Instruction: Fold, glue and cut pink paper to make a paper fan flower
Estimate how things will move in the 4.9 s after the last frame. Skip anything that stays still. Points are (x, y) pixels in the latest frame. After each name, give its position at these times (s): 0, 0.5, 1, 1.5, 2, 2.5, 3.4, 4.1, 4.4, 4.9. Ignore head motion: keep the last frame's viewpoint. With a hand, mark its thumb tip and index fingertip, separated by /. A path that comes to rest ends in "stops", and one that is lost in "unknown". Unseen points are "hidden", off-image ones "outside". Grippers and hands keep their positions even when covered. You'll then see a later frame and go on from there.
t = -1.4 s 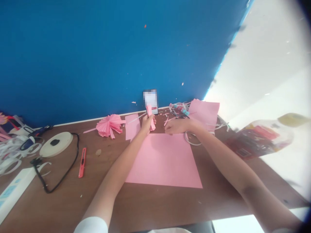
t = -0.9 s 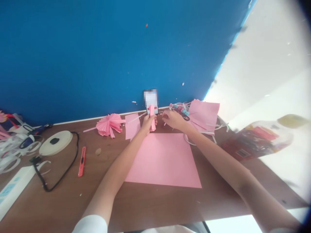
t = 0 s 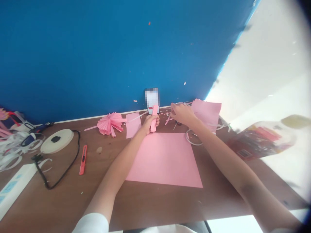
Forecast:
accordion-folded pink paper: (154, 118) (154, 119) (153, 119) (154, 119) (158, 121) stops
thin white tie strip: hidden hidden hidden hidden (165, 108) (160, 108) (164, 106) (163, 115) (163, 116) (161, 117)
left hand: (158, 116)/(158, 118) (157, 117)/(157, 118) (157, 116)/(157, 117) (157, 116)/(157, 117) (162, 120)/(162, 121) (162, 122)/(163, 123) (162, 117)/(163, 122) stops
right hand: (174, 113)/(173, 110) (172, 115)/(171, 115) (162, 124)/(158, 117) (166, 113)/(162, 113) (169, 108)/(166, 109) (165, 115)/(157, 106) (168, 109)/(164, 102) (166, 118)/(165, 120) (164, 118)/(164, 120) (163, 119)/(164, 121)

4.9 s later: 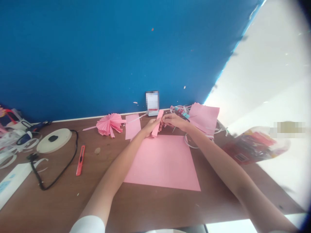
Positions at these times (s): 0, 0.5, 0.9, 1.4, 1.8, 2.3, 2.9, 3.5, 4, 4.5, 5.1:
left hand: (162, 119)/(162, 124) (161, 118)/(162, 123) (161, 118)/(161, 121) (162, 119)/(161, 121) (161, 119)/(161, 121) (160, 119)/(160, 121) (160, 118)/(160, 121) (159, 118)/(159, 121) (156, 115)/(159, 121) stops
right hand: (163, 121)/(164, 124) (162, 120)/(163, 122) (161, 120)/(160, 121) (161, 119)/(160, 120) (161, 118)/(161, 119) (161, 119)/(158, 119) (160, 118)/(160, 121) (161, 119)/(160, 120) (165, 119)/(163, 120) (167, 113)/(168, 115) (169, 109)/(171, 109)

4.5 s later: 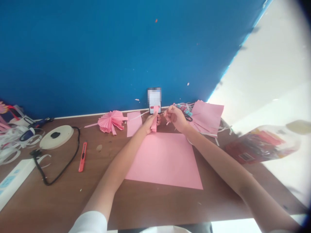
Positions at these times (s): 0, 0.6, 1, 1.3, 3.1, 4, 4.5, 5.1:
left hand: (158, 112)/(159, 117) (158, 112)/(159, 117) (158, 113)/(159, 117) (162, 117)/(163, 118) unknown
right hand: (170, 110)/(171, 112) (172, 106)/(173, 106) (172, 109)/(173, 106) (171, 113)/(170, 112) (169, 116)/(167, 114) (167, 119)/(164, 118) (163, 123)/(162, 125) (162, 124)/(162, 125)

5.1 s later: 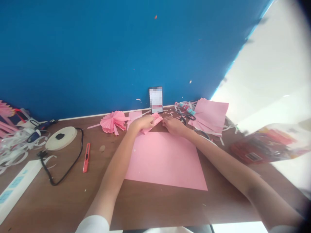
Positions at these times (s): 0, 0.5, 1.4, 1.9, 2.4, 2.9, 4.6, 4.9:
thin white tie strip: hidden hidden (142, 115) (143, 114) hidden hidden (150, 107) (150, 108)
left hand: (151, 126)/(149, 125) (142, 128)/(141, 127) (136, 123)/(134, 123) (138, 123)/(138, 123) (155, 124)/(156, 117) (159, 125)/(159, 122) (152, 115)/(149, 114) (149, 114)/(147, 114)
right hand: (164, 124)/(164, 125) (163, 125)/(164, 127) (170, 120)/(170, 123) (170, 113)/(170, 117) (171, 120)/(172, 121) (165, 126)/(162, 124) (174, 131)/(172, 133) (173, 135)/(172, 137)

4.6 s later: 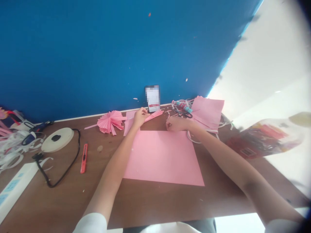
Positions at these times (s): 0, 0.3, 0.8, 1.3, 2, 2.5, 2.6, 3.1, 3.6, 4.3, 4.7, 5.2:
accordion-folded pink paper: (151, 116) (151, 117) (152, 118) (153, 122) (154, 120) (156, 120) (157, 121) (158, 113) (163, 115) (164, 113) stops
thin white tie strip: (147, 106) (148, 107) (146, 108) (148, 107) hidden hidden hidden hidden hidden (148, 104) (153, 109) (159, 113)
left hand: (150, 115)/(147, 113) (147, 114)/(145, 113) (144, 112)/(142, 112) (149, 116)/(149, 115) (153, 125)/(154, 118) (158, 124)/(157, 120) (158, 122)/(158, 121) (158, 112)/(160, 114) (162, 113)/(164, 117) (160, 113)/(151, 105) (157, 112)/(157, 108) (162, 114)/(162, 116)
right hand: (171, 129)/(170, 131) (171, 133)/(169, 136) (176, 133)/(176, 136) (175, 122)/(176, 123) (162, 120)/(160, 119) (164, 119)/(161, 119) (163, 119)/(161, 119) (163, 119)/(161, 118) (165, 114)/(165, 114) (164, 113)/(165, 114) (165, 112)/(166, 113) (166, 111)/(166, 112)

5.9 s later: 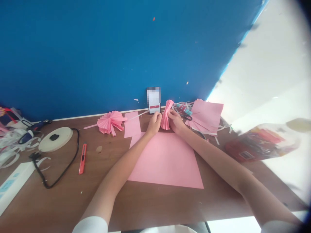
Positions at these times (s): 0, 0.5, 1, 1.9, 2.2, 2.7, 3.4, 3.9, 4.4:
accordion-folded pink paper: (167, 115) (165, 114) (165, 112) (164, 116) (163, 116) (162, 120) (163, 122) (161, 121) (159, 122)
thin white tie strip: (160, 111) hidden hidden hidden hidden hidden hidden hidden (149, 107)
left hand: (162, 114)/(162, 118) (167, 117)/(164, 112) (163, 115)/(165, 114) (160, 119)/(161, 118) (159, 118)/(160, 117) (163, 121)/(162, 120) (158, 122)/(156, 123) (156, 118)/(157, 122) (152, 112)/(152, 118)
right hand: (168, 112)/(168, 113) (167, 113)/(167, 114) (174, 106)/(166, 108) (177, 101)/(170, 108) (169, 108)/(166, 115) (166, 116)/(164, 120) (168, 116)/(164, 118) (168, 112)/(166, 117) (169, 110)/(168, 114)

